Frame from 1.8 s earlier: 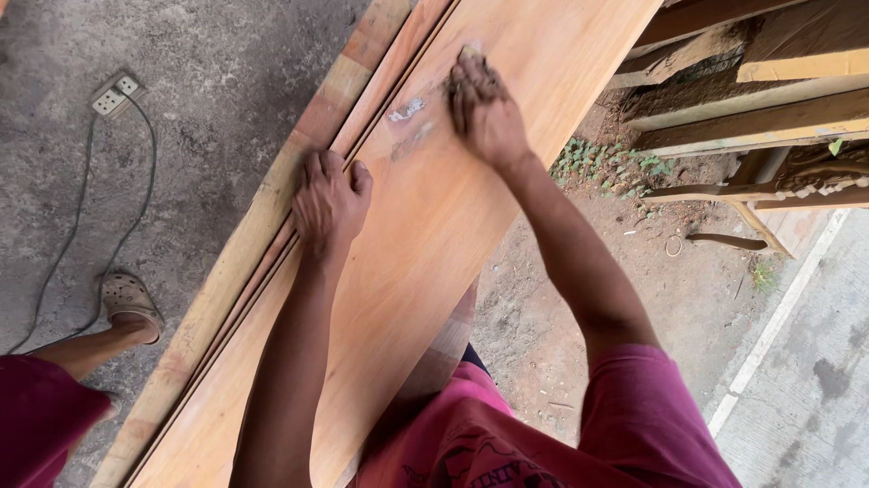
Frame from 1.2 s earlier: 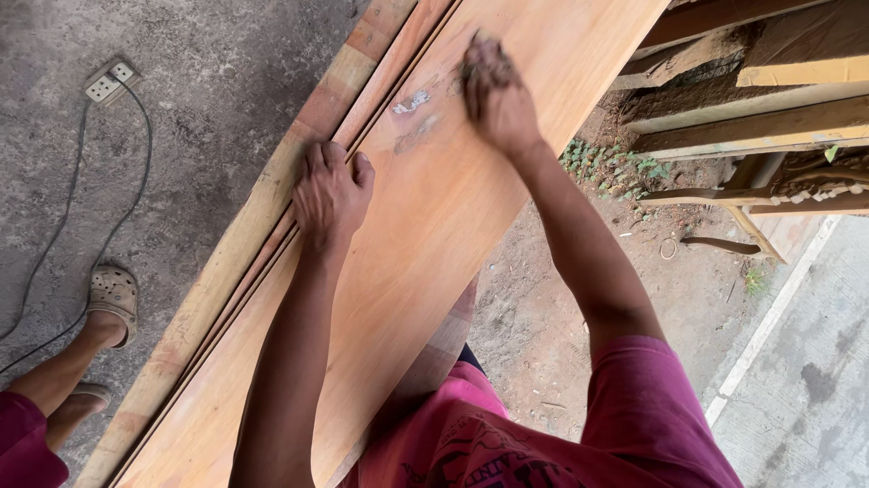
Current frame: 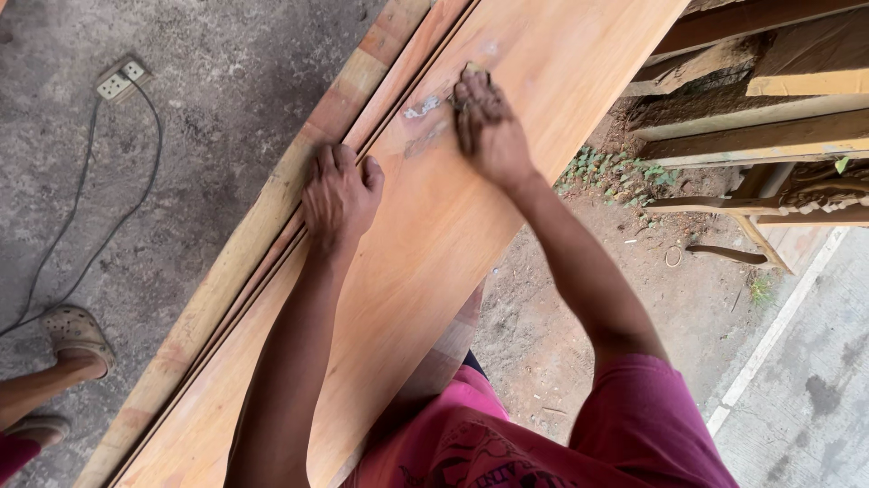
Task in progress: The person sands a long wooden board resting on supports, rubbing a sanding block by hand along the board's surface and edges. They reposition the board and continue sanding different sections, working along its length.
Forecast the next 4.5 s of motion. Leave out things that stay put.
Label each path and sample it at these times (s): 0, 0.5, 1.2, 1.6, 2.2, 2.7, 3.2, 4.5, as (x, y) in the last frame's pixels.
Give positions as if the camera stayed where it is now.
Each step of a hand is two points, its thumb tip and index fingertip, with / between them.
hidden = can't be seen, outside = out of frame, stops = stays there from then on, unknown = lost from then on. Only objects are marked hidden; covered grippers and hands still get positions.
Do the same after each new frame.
small worn sanding block: (471, 81) (503, 36) (484, 18) (504, 22) (473, 219) (437, 301) (459, 266) (593, 41)
left hand: (370, 160)/(347, 166) (368, 157)/(346, 166) (360, 154)/(345, 162) (358, 152)/(344, 159) (365, 148)/(347, 158) (362, 149)/(340, 160) (360, 148)/(338, 158) (308, 192)/(307, 202)
right hand: (471, 84)/(472, 61) (481, 74)/(479, 50) (446, 68)/(450, 36) (458, 60)/(469, 28) (477, 232)/(484, 203) (451, 300)/(456, 268) (473, 267)/(474, 237) (612, 36)/(627, 11)

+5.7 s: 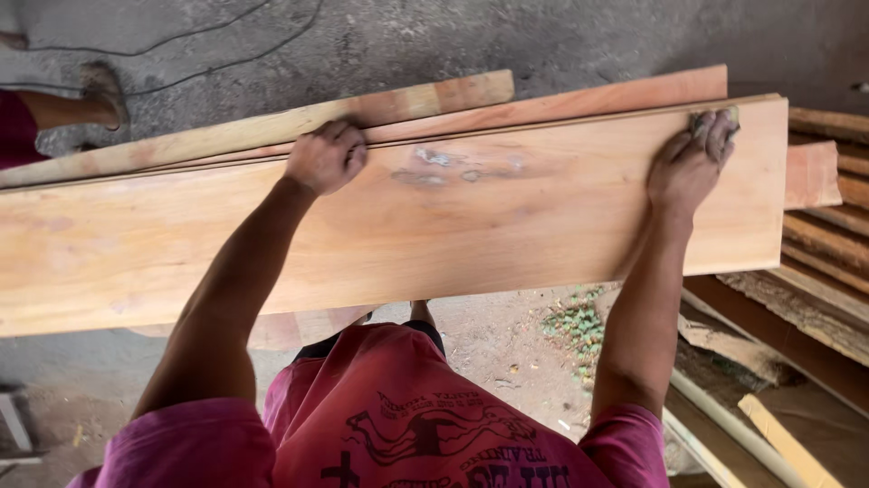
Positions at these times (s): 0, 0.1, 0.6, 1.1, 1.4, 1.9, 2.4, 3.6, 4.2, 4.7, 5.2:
small worn sanding block: (714, 126) (702, 128) (644, 176) (536, 209) (359, 229) (67, 262) outside outside outside outside outside
long light-orange wooden board: (306, 237) (306, 237) (306, 237) (306, 237) (306, 237) (306, 237) (306, 237) (67, 254) (103, 266) (84, 259) (142, 258)
left hand: (359, 147)/(355, 146) (365, 142)/(358, 140) (317, 198)/(309, 198) (152, 276)/(175, 278) (108, 335)/(122, 332) (112, 483)/(122, 469) (61, 476)/(75, 462) outside outside outside outside
right hand: (690, 129)/(715, 108) (676, 133)/(698, 113) (622, 181)/(634, 161) (516, 197)/(531, 176) (346, 238)/(351, 215) (78, 279)/(66, 265) outside outside outside outside outside

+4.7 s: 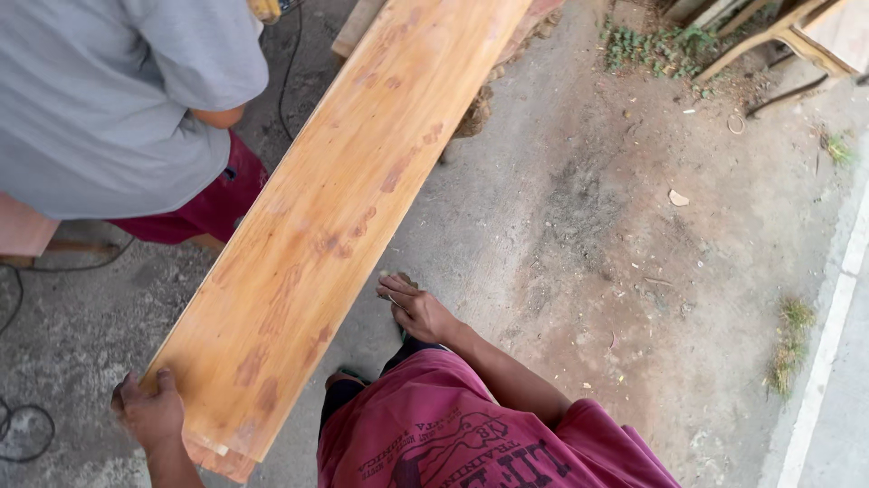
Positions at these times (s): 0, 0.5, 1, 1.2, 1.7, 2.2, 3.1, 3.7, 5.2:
small worn sanding block: (392, 286) (429, 317) (426, 364) (416, 330) (400, 242) (398, 249) (489, 55) (506, 60) (484, 63)
long light-orange wooden board: (401, 102) (434, 74) (419, 88) (413, 92) (445, 9) stops
left hand: (159, 358)/(126, 361) (196, 332)/(164, 340) (206, 340)/(184, 344) (207, 340)/(184, 351) (269, 281)/(243, 266) (348, 275)/(325, 252) (357, 111)/(335, 98) (365, 106)/(342, 118) (366, 101)/(344, 117)
right hand: (402, 308)/(384, 290) (427, 333)/(423, 312) (408, 375)/(410, 357) (410, 342)/(411, 325) (394, 267)/(388, 245) (402, 275)/(388, 252) (482, 76)/(481, 58) (499, 81)/(503, 69) (467, 82)/(468, 70)

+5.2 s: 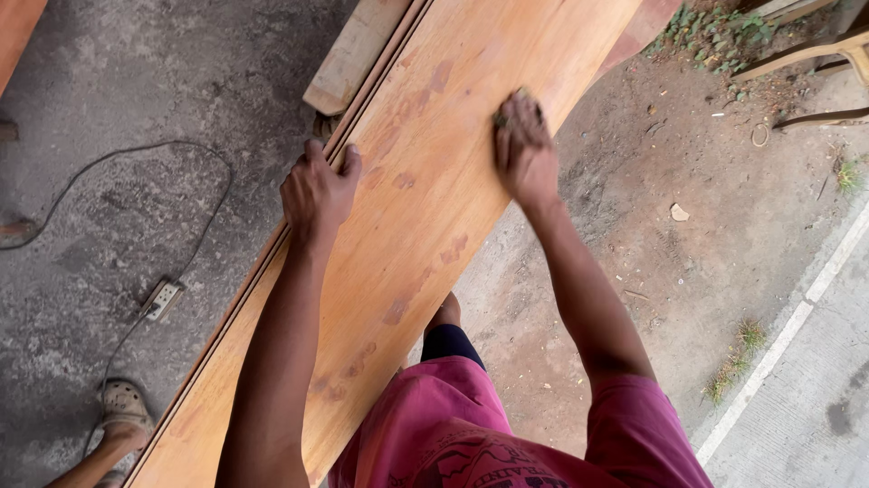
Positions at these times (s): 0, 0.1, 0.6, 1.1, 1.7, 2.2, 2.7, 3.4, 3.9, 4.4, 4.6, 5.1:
small worn sanding block: (519, 110) (514, 99) (414, 123) (428, 51) (423, 51) (398, 97) (429, 40) (432, 33) (406, 111) (421, 115) (466, 54) (457, 77)
left hand: (350, 146)/(319, 159) (351, 146)/(321, 161) (355, 149)/(330, 158) (348, 149)/(329, 163) (348, 143)/(328, 157) (348, 146)/(329, 155) (401, 178)/(361, 139) (421, 218)/(380, 177) (423, 220)/(379, 178) (423, 218)/(377, 171) (421, 219)/(377, 175) (423, 219)/(378, 179)
right hand: (491, 134)/(496, 112) (486, 126)/(492, 105) (415, 130)/(415, 98) (404, 88)/(399, 60) (398, 78)/(397, 54) (394, 116)/(393, 85) (408, 66)/(415, 37) (411, 81)/(415, 49) (404, 129)/(390, 100) (415, 133)/(419, 98) (428, 106)/(438, 75) (455, 84)/(458, 51)

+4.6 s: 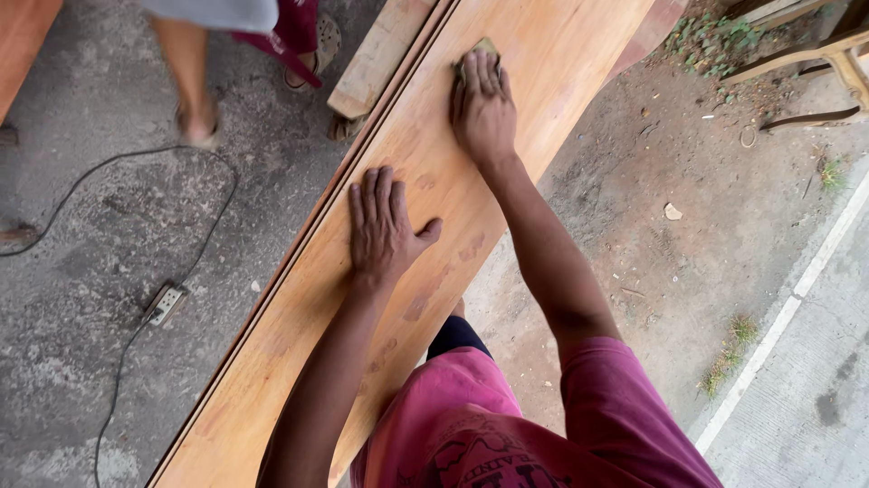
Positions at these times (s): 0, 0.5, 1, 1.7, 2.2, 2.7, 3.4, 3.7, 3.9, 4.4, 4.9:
small worn sanding block: (481, 60) (471, 82) (456, 87) (462, 73) (437, 109) (465, 69) (479, 63) (481, 68) (468, 92) (487, 57) (448, 219)
left hand: (437, 219)/(395, 177) (438, 219)/(395, 181) (435, 220)/(393, 182) (430, 214)/(397, 182) (408, 206)/(396, 179) (406, 210)/(392, 183) (407, 209)/(391, 182) (406, 212)/(391, 184) (407, 211)/(392, 183) (407, 209)/(389, 180) (414, 197)/(398, 160)
right hand: (443, 110)/(454, 80) (470, 88)/(472, 56) (446, 120)/(443, 91) (432, 117)/(437, 80) (429, 136)/(434, 101) (441, 113)/(443, 83) (453, 114)/(455, 88) (458, 113)/(462, 84) (455, 109)/(456, 82) (470, 77)/(470, 47) (453, 223)/(457, 236)

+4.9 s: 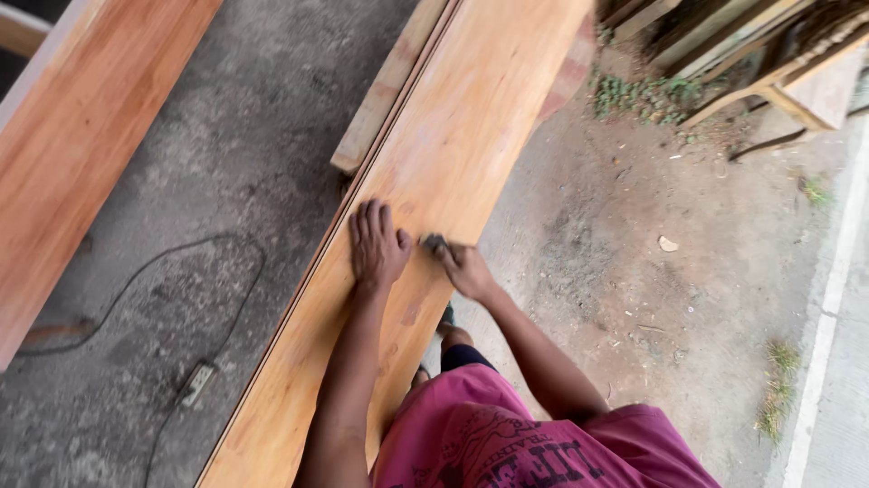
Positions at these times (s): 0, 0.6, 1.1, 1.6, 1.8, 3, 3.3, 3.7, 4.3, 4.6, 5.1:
small worn sanding block: (434, 244) (463, 300) (478, 269) (526, 235) (531, 237) (483, 304) (469, 253) (446, 236) (428, 160) (451, 120) (425, 168)
left hand: (402, 223)/(386, 195) (459, 264)/(457, 236) (504, 252)/(514, 222) (543, 238)/(551, 205) (547, 235)/(559, 203) (466, 298)/(455, 299) (422, 284)/(412, 273) (356, 199)/(336, 193) (365, 199)/(345, 218) (367, 192)/(335, 195) (367, 192)/(345, 207)
right hand: (438, 245)/(445, 258) (471, 290)/(467, 297) (484, 260)/(479, 265) (541, 223)/(531, 234) (545, 225)/(535, 236) (492, 302)/(472, 318) (467, 269)/(459, 253) (443, 250)/(436, 230) (423, 181)/(422, 165) (434, 150)/(433, 134) (422, 180)/(422, 159)

